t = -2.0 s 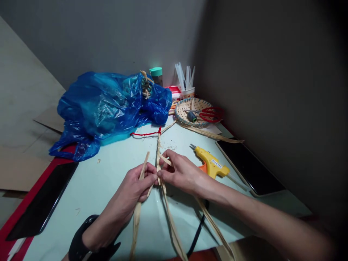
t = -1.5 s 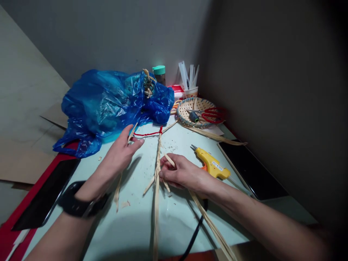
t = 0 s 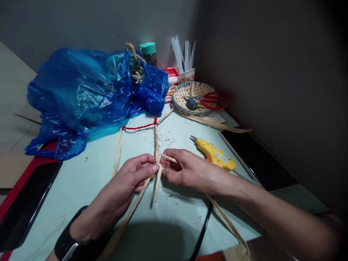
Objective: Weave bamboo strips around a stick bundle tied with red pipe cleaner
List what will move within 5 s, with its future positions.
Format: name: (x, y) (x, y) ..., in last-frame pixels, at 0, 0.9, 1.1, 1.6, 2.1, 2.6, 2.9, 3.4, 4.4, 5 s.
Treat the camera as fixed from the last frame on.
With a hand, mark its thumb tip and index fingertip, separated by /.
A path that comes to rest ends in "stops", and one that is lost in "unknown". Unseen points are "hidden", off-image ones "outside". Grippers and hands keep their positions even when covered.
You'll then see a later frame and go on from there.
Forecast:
loose bamboo strip: (213, 202) (204, 206) (156, 207) (165, 169) (168, 169) outside (140, 233) (141, 234) (159, 178) (135, 244)
left hand: (163, 165)/(161, 165) (162, 167)/(157, 177) (163, 168)/(161, 177) (166, 168)/(166, 170) (167, 165)/(168, 172) (164, 173)/(171, 169) (162, 169)/(165, 169) (157, 169)/(154, 158) (164, 195)/(166, 192) (156, 184)/(149, 184)
right hand: (164, 172)/(169, 172) (180, 159)/(173, 177) (154, 213)/(146, 214) (175, 174)/(174, 177) (177, 178)/(172, 180) (159, 186)/(154, 167) (168, 167)/(167, 160) (157, 170)/(160, 180) (162, 170)/(163, 180) (158, 171)/(158, 180)

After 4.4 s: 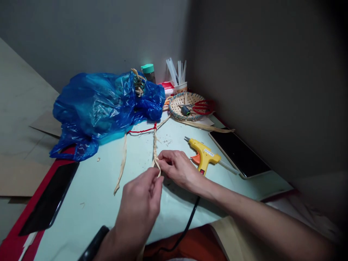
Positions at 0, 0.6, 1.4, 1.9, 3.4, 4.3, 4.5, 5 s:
loose bamboo strip: (158, 168) (141, 212) (137, 207) (126, 214) (134, 196) (136, 194) (136, 194) (145, 127)
left hand: (162, 179)/(164, 178) (156, 172)/(151, 173) (152, 162)/(156, 166) (160, 165)/(161, 170) (159, 158)/(155, 159) (158, 163)/(153, 164) (157, 162)/(154, 164) (152, 127)/(150, 128)
right hand: (160, 162)/(161, 170) (157, 161)/(158, 169) (157, 161)/(159, 158) (157, 161)/(158, 159) (157, 162)/(158, 170) (168, 142)/(168, 147) (161, 124)/(160, 126) (159, 127)/(158, 128)

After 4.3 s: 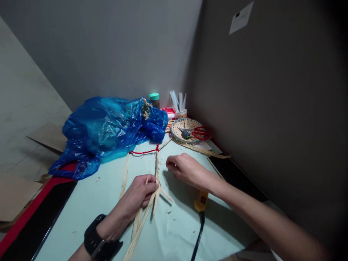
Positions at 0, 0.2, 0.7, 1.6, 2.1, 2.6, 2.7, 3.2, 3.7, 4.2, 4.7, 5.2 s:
braided bamboo strip bundle: (157, 176) (157, 174) (156, 176) (153, 175) (153, 170) (154, 164) (155, 162) (157, 167) (161, 166) (170, 164) (169, 163) (166, 161)
red pipe cleaner: (147, 152) (147, 152) (150, 147) (135, 156) (134, 155) (154, 152) (158, 152) (157, 152) (158, 150) (158, 152) (150, 150) (150, 150)
loose bamboo strip: (137, 221) (136, 222) (149, 149) (159, 145) (157, 143) (134, 185) (127, 197) (127, 199) (128, 198) (154, 153) (164, 159) (147, 192)
yellow hot glue gun: (202, 196) (202, 196) (202, 196) (202, 196) (202, 196) (202, 196) (202, 196) (202, 196) (202, 196) (202, 196) (203, 179) (203, 175)
left hand: (161, 187)/(155, 188) (159, 185)/(156, 188) (156, 150)/(154, 150) (159, 149)/(159, 150) (159, 150)/(158, 150) unknown
right hand: (171, 166)/(170, 171) (165, 146)/(163, 148) (162, 148)/(160, 149) (163, 145)/(161, 144) (165, 139)/(163, 139) (170, 136)/(166, 136) (172, 137)/(167, 136) (158, 152)/(157, 149) (161, 152)/(157, 152) (161, 152)/(157, 151) (199, 170)/(202, 172) (202, 164)/(198, 164)

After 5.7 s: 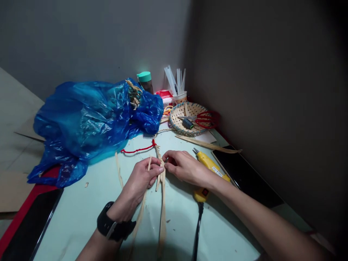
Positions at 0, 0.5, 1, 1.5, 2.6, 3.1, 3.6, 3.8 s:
loose bamboo strip: (141, 209) (142, 199) (138, 195) (138, 198) (138, 202) (136, 204) (135, 212) (136, 211)
left hand: (165, 167)/(161, 164) (166, 169)/(159, 169) (164, 165)/(159, 168) (163, 164)/(157, 170) (163, 167)/(159, 169) (162, 169)/(159, 172) (161, 169)/(158, 174) (161, 169)/(157, 175)
right hand: (167, 164)/(163, 164) (165, 162)/(164, 168) (164, 163)/(164, 170) (164, 166)/(164, 171) (164, 172)/(166, 178) (165, 169)/(166, 179) (161, 172)/(163, 184) (162, 172)/(163, 183)

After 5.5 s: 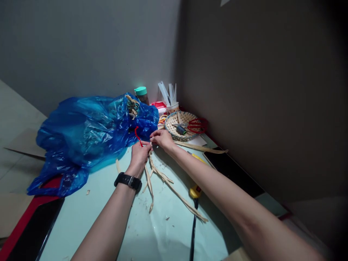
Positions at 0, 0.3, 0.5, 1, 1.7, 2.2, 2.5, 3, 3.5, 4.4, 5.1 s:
red pipe cleaner: (139, 140) (141, 141) (141, 142) (138, 142) (135, 142) (141, 145) (137, 144) (137, 149) (143, 153) (140, 147) (140, 147)
loose bamboo strip: (149, 183) (147, 183) (146, 182) (145, 191) (151, 190) (155, 189) (154, 189) (157, 193) (141, 196) (160, 173) (166, 179)
right hand: (151, 140)/(150, 137) (157, 136)/(155, 134) (158, 135)/(157, 131) (150, 150)/(150, 151) (152, 149)/(148, 150) (154, 150)/(150, 151) (150, 150)/(149, 152) (149, 153)/(150, 153) (154, 152)/(150, 146) (154, 161)/(154, 169) (159, 161)/(158, 164)

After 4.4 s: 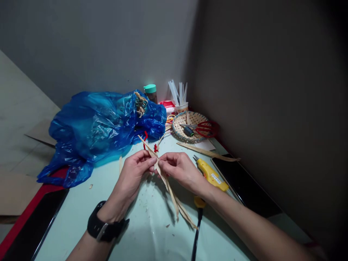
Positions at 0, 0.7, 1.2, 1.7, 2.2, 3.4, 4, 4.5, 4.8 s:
loose bamboo strip: (163, 176) (169, 184) (174, 194) (156, 153) (163, 195) (168, 158) (170, 156) (168, 159) (170, 150)
left hand: (161, 159)/(158, 160) (162, 163)/(160, 162) (162, 164)/(160, 163) (160, 165)/(157, 165) (166, 173)/(163, 176) (163, 161)/(161, 161) (161, 163)/(161, 160) (162, 164)/(161, 163) (163, 164)/(162, 165)
right hand: (159, 163)/(158, 171) (163, 163)/(162, 167) (161, 166)/(162, 170) (179, 136)/(176, 145) (218, 112)/(209, 111) (164, 162)/(168, 166) (168, 161)/(173, 166) (168, 165)/(173, 170) (168, 155)/(171, 161)

